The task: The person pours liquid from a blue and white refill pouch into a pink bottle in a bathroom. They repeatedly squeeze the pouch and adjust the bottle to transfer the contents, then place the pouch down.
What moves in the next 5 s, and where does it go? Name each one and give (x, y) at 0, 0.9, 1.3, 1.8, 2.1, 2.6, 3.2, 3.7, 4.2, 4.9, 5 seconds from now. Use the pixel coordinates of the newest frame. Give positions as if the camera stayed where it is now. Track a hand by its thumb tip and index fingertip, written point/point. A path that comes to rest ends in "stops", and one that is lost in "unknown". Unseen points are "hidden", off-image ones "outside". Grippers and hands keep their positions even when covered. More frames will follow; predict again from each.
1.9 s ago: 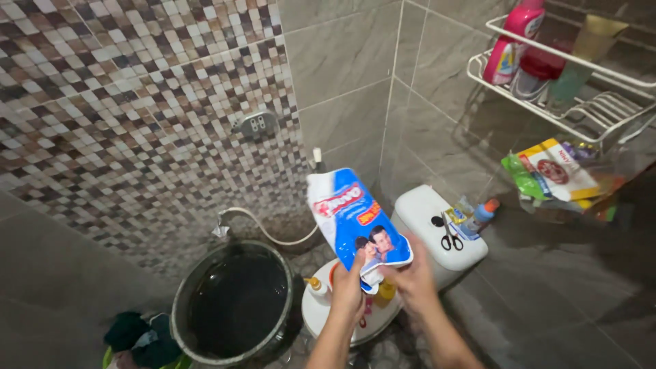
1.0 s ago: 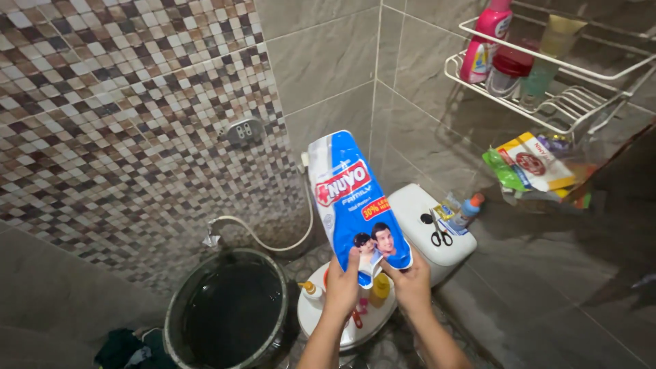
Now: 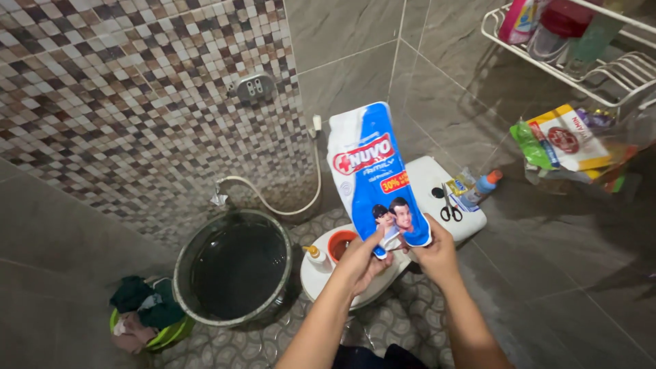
blue and white Nuvo refill pouch: (375, 179) (375, 185) (374, 187) (376, 180) (376, 167) (367, 178) (395, 180) (420, 202) (415, 204) (414, 203) (409, 201)
left hand: (386, 222)/(387, 231) (389, 231)/(387, 243) (384, 225)/(387, 243) (375, 220)/(374, 240) (380, 212)/(381, 238) (402, 245)/(385, 232) (391, 241)/(380, 250) (387, 245)/(389, 258) (391, 252)/(384, 275) (393, 256)/(389, 271) (400, 261)/(390, 277)
right hand: (402, 237)/(409, 226) (438, 227)/(428, 213) (390, 245)/(401, 233) (423, 226)/(426, 225) (422, 230)/(420, 225) (420, 234)/(415, 225) (390, 228)/(410, 248) (392, 261)/(399, 235) (404, 221)/(411, 236) (377, 240)/(390, 231) (383, 231)/(394, 230)

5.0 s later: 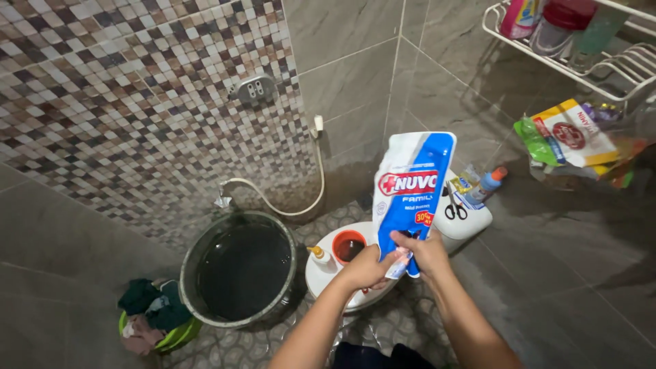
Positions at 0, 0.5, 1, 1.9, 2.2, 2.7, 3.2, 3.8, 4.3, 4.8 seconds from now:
blue and white Nuvo refill pouch: (411, 200) (404, 222) (410, 219) (405, 234) (403, 241) (398, 249) (398, 250) (404, 241) (399, 241) (385, 248)
left hand: (402, 260)/(392, 276) (392, 248)/(377, 241) (389, 224)/(383, 236) (387, 240)/(389, 250) (395, 245)/(388, 260) (365, 247)/(369, 239) (379, 241)/(384, 245) (379, 235)/(381, 240) (374, 227)/(380, 224) (390, 236)/(380, 236)
right hand: (385, 230)/(397, 229) (389, 227)/(399, 229) (387, 229)/(397, 231) (378, 244)/(383, 235) (386, 227)/(400, 221) (390, 246)/(402, 227) (377, 240)/(386, 232) (380, 230)/(394, 221) (375, 223)/(388, 218) (380, 232)/(393, 219)

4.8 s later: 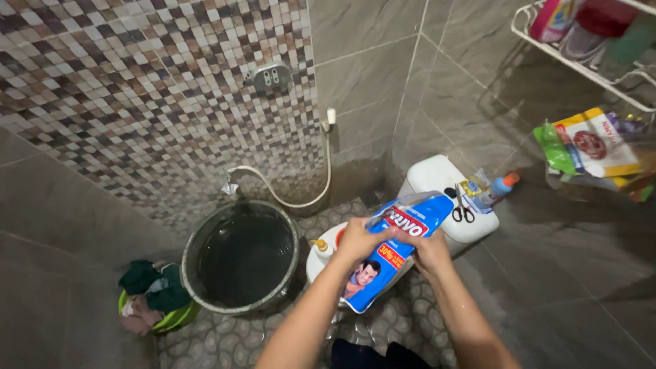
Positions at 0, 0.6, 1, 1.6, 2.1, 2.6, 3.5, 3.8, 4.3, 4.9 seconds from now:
blue and white Nuvo refill pouch: (393, 246) (370, 261) (359, 275) (354, 320) (350, 313) (346, 315) (347, 322) (348, 317) stops
left hand: (399, 234)/(389, 234) (382, 253)/(372, 239) (365, 266)/(356, 255) (343, 307)/(345, 300) (343, 297)/(343, 298) (349, 300)/(345, 297) (347, 309)/(345, 314) (346, 309)/(344, 314) (346, 305)/(344, 309) (338, 299)/(342, 303)
right hand: (389, 230)/(402, 218) (398, 263)/(403, 244) (384, 263)/(397, 263) (355, 304)/(364, 285) (350, 300)/(354, 292) (346, 304)/(349, 296) (350, 303)/(356, 303) (352, 307)/(353, 303) (351, 301)/(359, 302) (349, 291)/(359, 295)

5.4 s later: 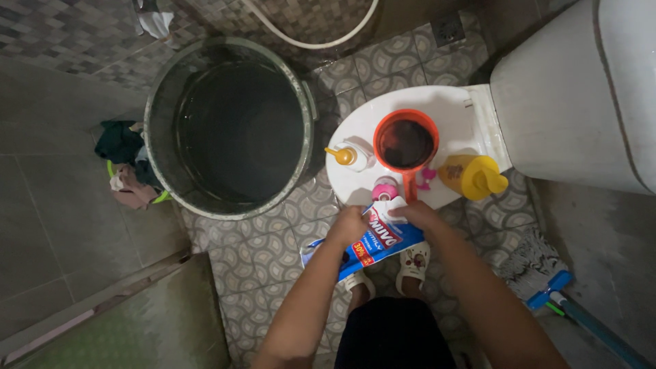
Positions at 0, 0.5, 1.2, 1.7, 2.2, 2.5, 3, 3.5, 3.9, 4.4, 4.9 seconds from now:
blue and white Nuvo refill pouch: (369, 241) (367, 239) (366, 237) (373, 236) (375, 253) (369, 248) (370, 238) (363, 232) stops
left hand: (371, 211)/(373, 217) (373, 213)/(375, 215) (375, 212)/(377, 212) (372, 213)/(375, 214) (374, 226)/(374, 230) (375, 221)/(372, 221) (381, 218)/(373, 212) (377, 218)/(370, 212) stops
right hand: (380, 217)/(394, 211) (376, 220)/(388, 210) (374, 204)/(391, 205) (380, 204)/(390, 205) (393, 221)/(402, 212) (389, 228)/(394, 216) (386, 219)/(396, 213) (393, 223)/(393, 221) (389, 217)/(397, 223) (375, 221)/(407, 200) (375, 210)/(397, 208)

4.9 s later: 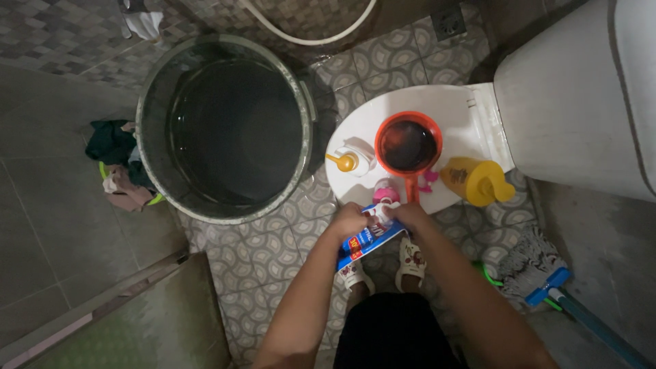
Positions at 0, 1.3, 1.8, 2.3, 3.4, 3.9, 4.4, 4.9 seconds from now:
blue and white Nuvo refill pouch: (367, 235) (389, 264) (405, 228) (477, 254) (557, 265) outside hidden (513, 289)
left hand: (376, 221)/(372, 220) (368, 275)/(363, 276) (352, 244)/(356, 249) outside/(402, 319) (400, 332)/(418, 301) outside/(467, 363) outside outside/(459, 314)
right hand: (375, 214)/(397, 210) (428, 245)/(468, 208) (401, 301)/(408, 296) (510, 360)/(504, 366) outside/(569, 351) outside outside outside

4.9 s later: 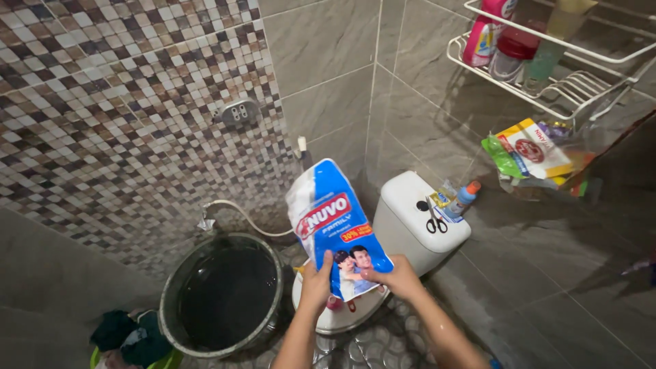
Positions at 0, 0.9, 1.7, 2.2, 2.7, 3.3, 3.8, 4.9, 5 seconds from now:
blue and white Nuvo refill pouch: (336, 231) (347, 206) (359, 221) (371, 231) (372, 228) (363, 243) (361, 253) (321, 279) (308, 305)
left hand: (328, 251)/(336, 253) (366, 267)/(357, 256) (352, 271)/(353, 278) (364, 279)/(357, 296) (343, 259)/(341, 256) (341, 274)/(333, 269) (331, 285)/(325, 277) (342, 311)/(328, 301) (324, 313)/(319, 310)
right hand: (362, 276)/(368, 274) (351, 271)/(368, 265) (366, 286)/(373, 272) (354, 272)/(365, 265) (367, 235)/(369, 250) (352, 254)/(361, 254) (374, 239)/(382, 238) (333, 282)/(340, 276) (321, 303)/(327, 300)

